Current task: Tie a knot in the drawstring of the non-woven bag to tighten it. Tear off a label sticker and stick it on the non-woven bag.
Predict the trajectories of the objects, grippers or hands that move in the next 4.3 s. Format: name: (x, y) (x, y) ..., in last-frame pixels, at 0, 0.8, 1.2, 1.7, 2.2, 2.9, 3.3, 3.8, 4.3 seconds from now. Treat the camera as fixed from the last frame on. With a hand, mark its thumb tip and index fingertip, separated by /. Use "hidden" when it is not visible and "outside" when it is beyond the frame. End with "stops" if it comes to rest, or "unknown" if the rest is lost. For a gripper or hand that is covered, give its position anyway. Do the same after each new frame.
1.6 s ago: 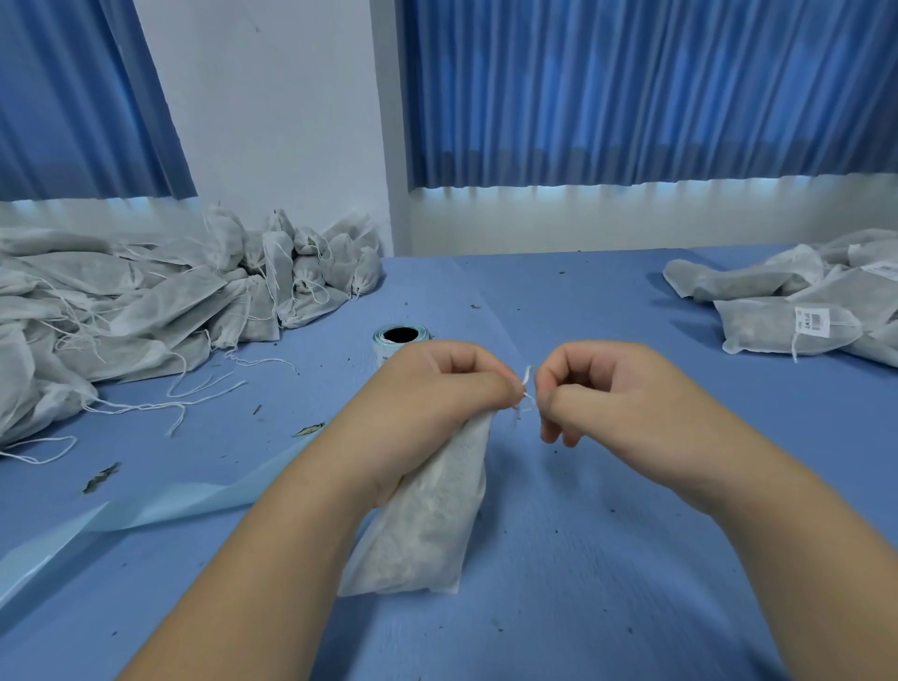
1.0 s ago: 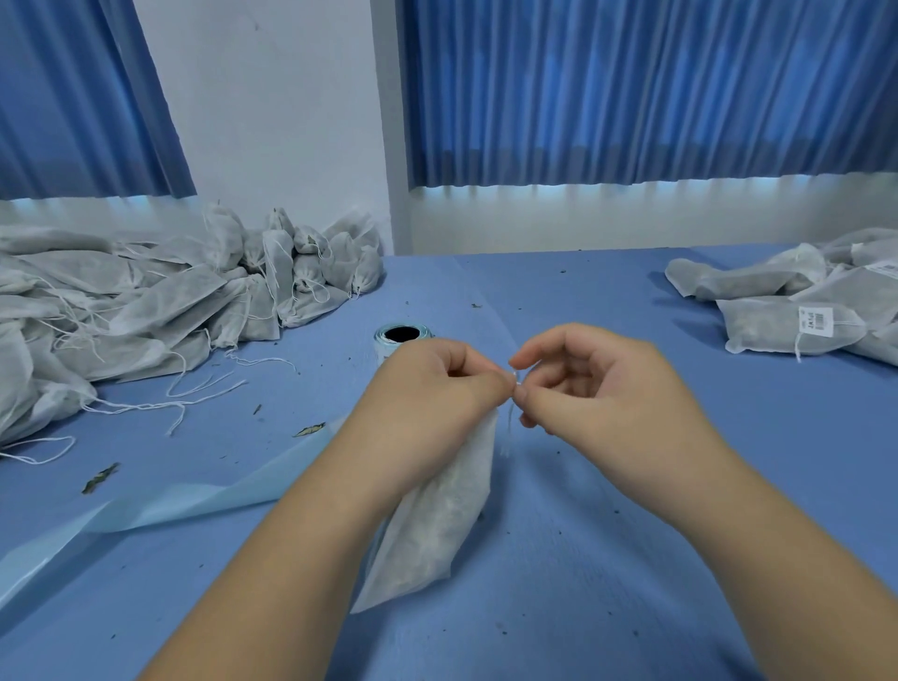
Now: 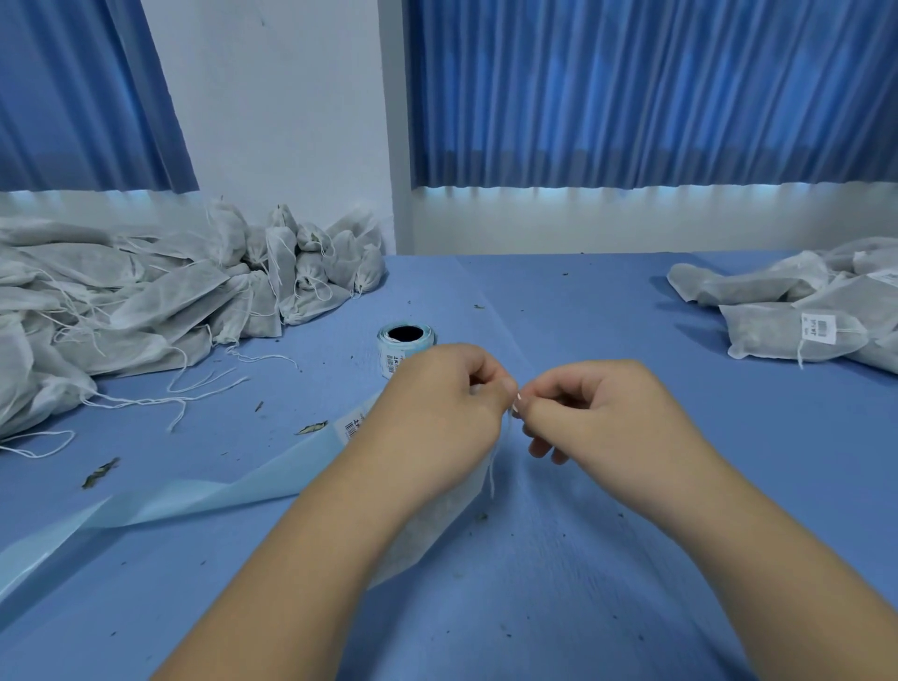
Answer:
white non-woven drawstring bag: (435, 513) (435, 503) (437, 500) (426, 501) (431, 497) (553, 503) (522, 424) (492, 427) (262, 460)
left hand: (507, 376)/(515, 401) (521, 393)/(522, 421) (510, 377)/(511, 405) (516, 374)/(503, 399) (498, 369)/(498, 390) (577, 453)/(550, 475) (522, 359)/(501, 407) (487, 387)/(479, 418) (222, 427)/(225, 468)
right hand: (519, 405)/(507, 423) (523, 396)/(518, 411) (509, 389)/(494, 397) (551, 372)/(559, 390) (589, 369)/(596, 375) (626, 329)/(636, 341) (534, 398)/(522, 403) (513, 405)/(483, 388) (353, 442)/(337, 376)

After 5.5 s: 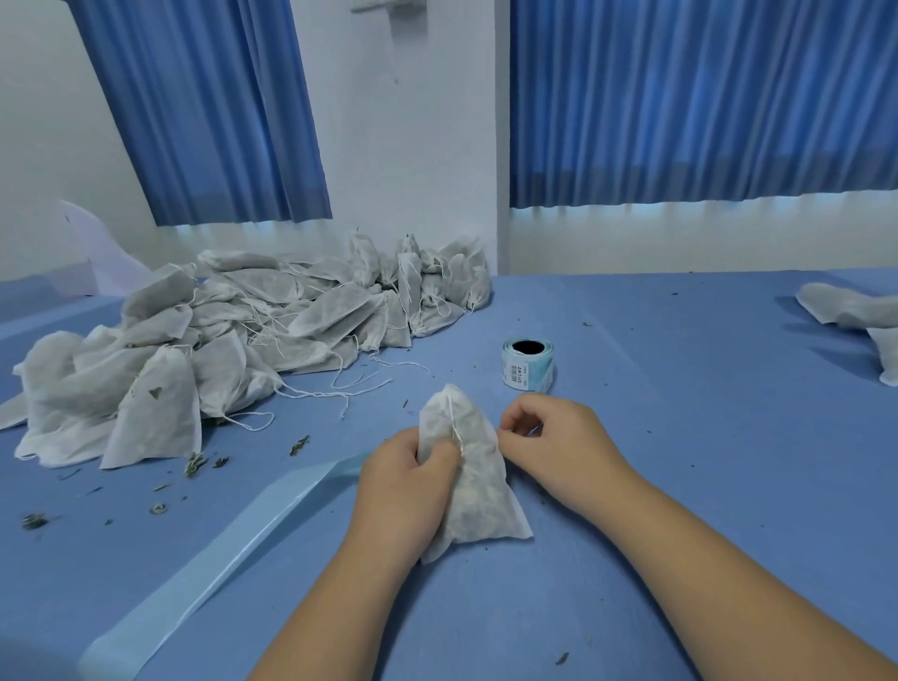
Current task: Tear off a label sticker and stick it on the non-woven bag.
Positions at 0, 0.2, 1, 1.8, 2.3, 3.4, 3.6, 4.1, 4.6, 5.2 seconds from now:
white non-woven drawstring bag: (473, 477) (473, 479) (464, 483) (571, 448) (609, 465) (591, 464) (588, 455) (602, 442) (624, 424) (874, 298)
white barcode label sticker: hidden hidden (524, 447) (620, 338) (628, 374) (605, 416) (601, 415) (608, 409) (628, 384) (897, 275)
left hand: (441, 430)/(431, 470) (444, 435)/(439, 470) (435, 439)/(417, 469) (561, 404)/(549, 432) (622, 420)/(609, 445) (596, 428)/(619, 436) (609, 399)/(620, 423) (606, 381)/(621, 410) (631, 379)/(627, 393) (744, 357)/(755, 362)
right hand: (498, 437)/(502, 443) (503, 439)/(499, 439) (539, 444)/(518, 439) (646, 356)/(603, 343) (645, 389)/(627, 380) (633, 435)/(597, 431) (628, 439)/(583, 426) (608, 413)/(600, 414) (624, 385)/(604, 414) (876, 329)/(873, 320)

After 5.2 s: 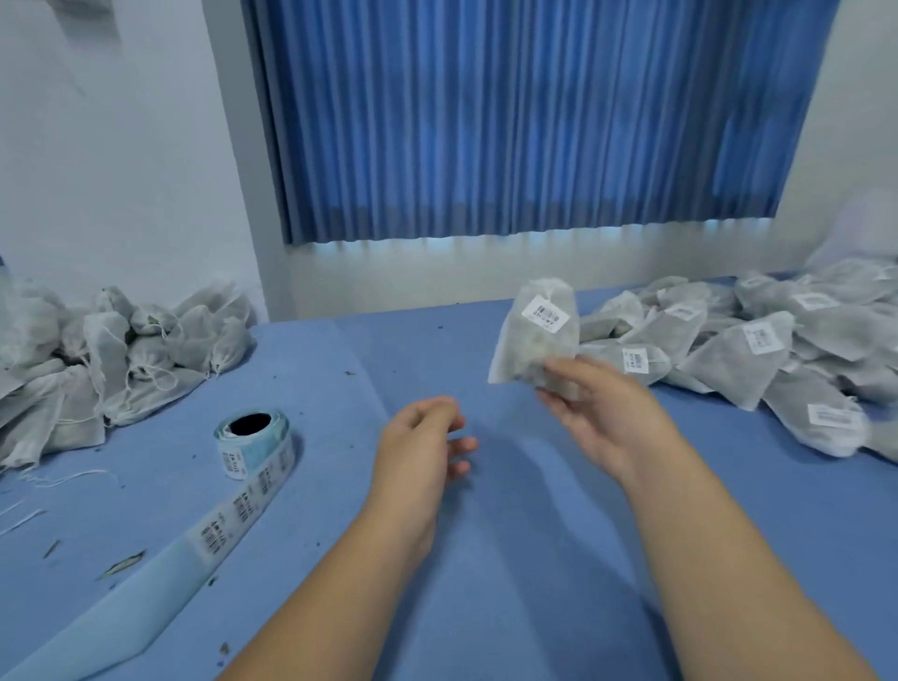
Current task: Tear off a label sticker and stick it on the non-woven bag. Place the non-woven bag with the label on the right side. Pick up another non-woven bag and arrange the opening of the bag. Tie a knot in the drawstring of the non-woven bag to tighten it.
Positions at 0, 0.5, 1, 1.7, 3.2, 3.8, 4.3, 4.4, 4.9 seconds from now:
white non-woven drawstring bag: (537, 334) (612, 371) stops
white non-woven drawstring bag: outside outside outside outside (248, 518) (151, 638) outside (236, 677) (227, 641)
white barcode label sticker: (546, 315) (607, 356) stops
left hand: (450, 404)/(459, 408) (418, 411)/(436, 399) (62, 472)/(87, 478) outside (243, 443)/(266, 416) (278, 446)/(279, 489) (309, 488)/(325, 502) (326, 488)/(345, 504) (293, 449)/(322, 455)
right hand: (542, 362)/(541, 353) (483, 399)/(476, 401) (216, 442)/(192, 445) (213, 473)/(197, 491) (285, 406)/(266, 435) (290, 453)/(307, 465) (317, 478)/(319, 491) (338, 464)/(342, 476) (312, 477)/(321, 499)

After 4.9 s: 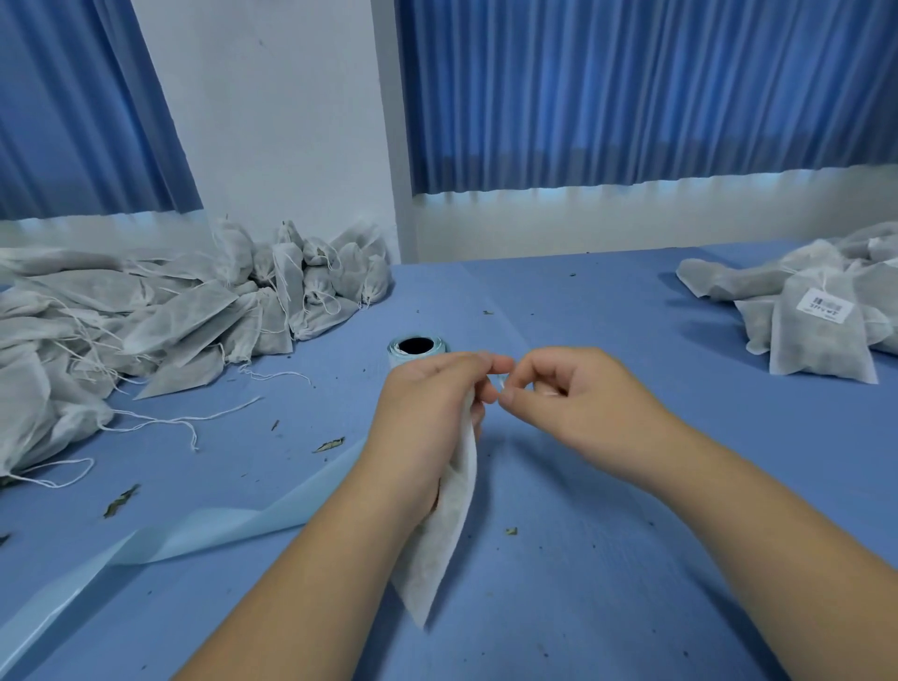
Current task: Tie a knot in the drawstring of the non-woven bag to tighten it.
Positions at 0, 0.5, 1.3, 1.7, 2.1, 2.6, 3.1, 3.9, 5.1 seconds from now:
white non-woven drawstring bag: (442, 513) (440, 540) (437, 524) (442, 527) (437, 538) stops
left hand: (485, 362)/(516, 370) (526, 407)/(561, 431) (498, 361)/(530, 374) (488, 362)/(516, 370) (530, 398)/(544, 423) (516, 392)/(517, 409) (536, 413)/(517, 419) (517, 383)/(518, 405) (515, 376)/(504, 407)
right hand: (500, 391)/(513, 410) (544, 366)/(547, 388) (519, 360)/(511, 386) (508, 395)/(510, 418) (523, 381)/(526, 411) (525, 373)/(526, 388) (536, 412)/(528, 422) (529, 393)/(515, 395) (518, 386)/(518, 395)

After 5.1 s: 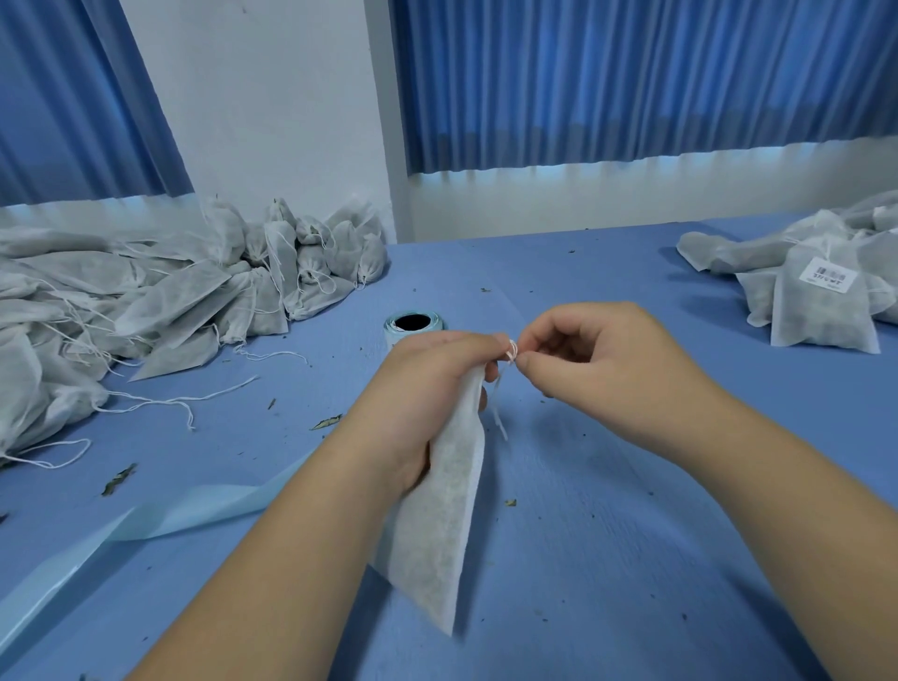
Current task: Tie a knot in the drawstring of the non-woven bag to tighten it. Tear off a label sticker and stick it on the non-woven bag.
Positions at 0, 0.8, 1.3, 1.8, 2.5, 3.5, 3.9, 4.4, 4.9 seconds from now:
white non-woven drawstring bag: (438, 506) (439, 518) (445, 515) (445, 520) (486, 492) (494, 412) (415, 372) (296, 468) (351, 489)
left hand: (513, 347)/(501, 377) (516, 358)/(521, 389) (516, 364)/(506, 391) (512, 371)/(516, 395) (514, 428)/(490, 445) (507, 357)/(517, 367) (410, 348)/(419, 336) (303, 420)/(299, 428) (320, 446)/(331, 441)
right hand: (516, 357)/(516, 366) (540, 324)/(553, 334) (569, 320)/(585, 327) (534, 363)/(529, 367) (575, 333)/(568, 328) (513, 378)/(480, 368) (523, 340)/(503, 327) (419, 410)/(388, 363) (400, 415)/(392, 408)

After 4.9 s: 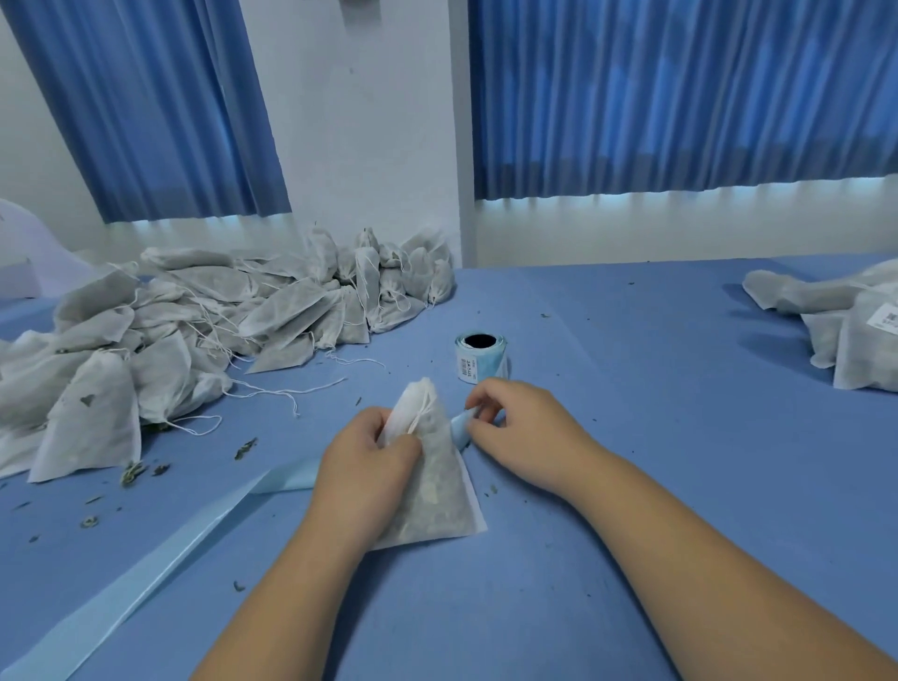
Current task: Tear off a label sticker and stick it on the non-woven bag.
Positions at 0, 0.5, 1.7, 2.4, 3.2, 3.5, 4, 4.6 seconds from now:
white non-woven drawstring bag: (428, 475) (437, 481) (435, 487) (421, 472) (548, 428) (559, 453) (569, 456) (546, 450)
white barcode label sticker: hidden hidden (487, 428) (543, 389) (569, 333) (539, 354) (561, 383) (555, 389)
left hand: (405, 437)/(414, 434) (412, 446)/(421, 445) (406, 448)/(414, 451) (410, 429)/(417, 425) (541, 402)/(551, 395) (557, 421)/(561, 415) (570, 430)/(580, 405) (555, 416)/(581, 398)
right hand: (469, 419)/(463, 413) (470, 417)/(474, 421) (504, 431)/(482, 424) (567, 395)/(537, 386) (584, 352)/(571, 343) (565, 371)/(541, 365) (588, 382)/(565, 382) (588, 399)/(552, 394)

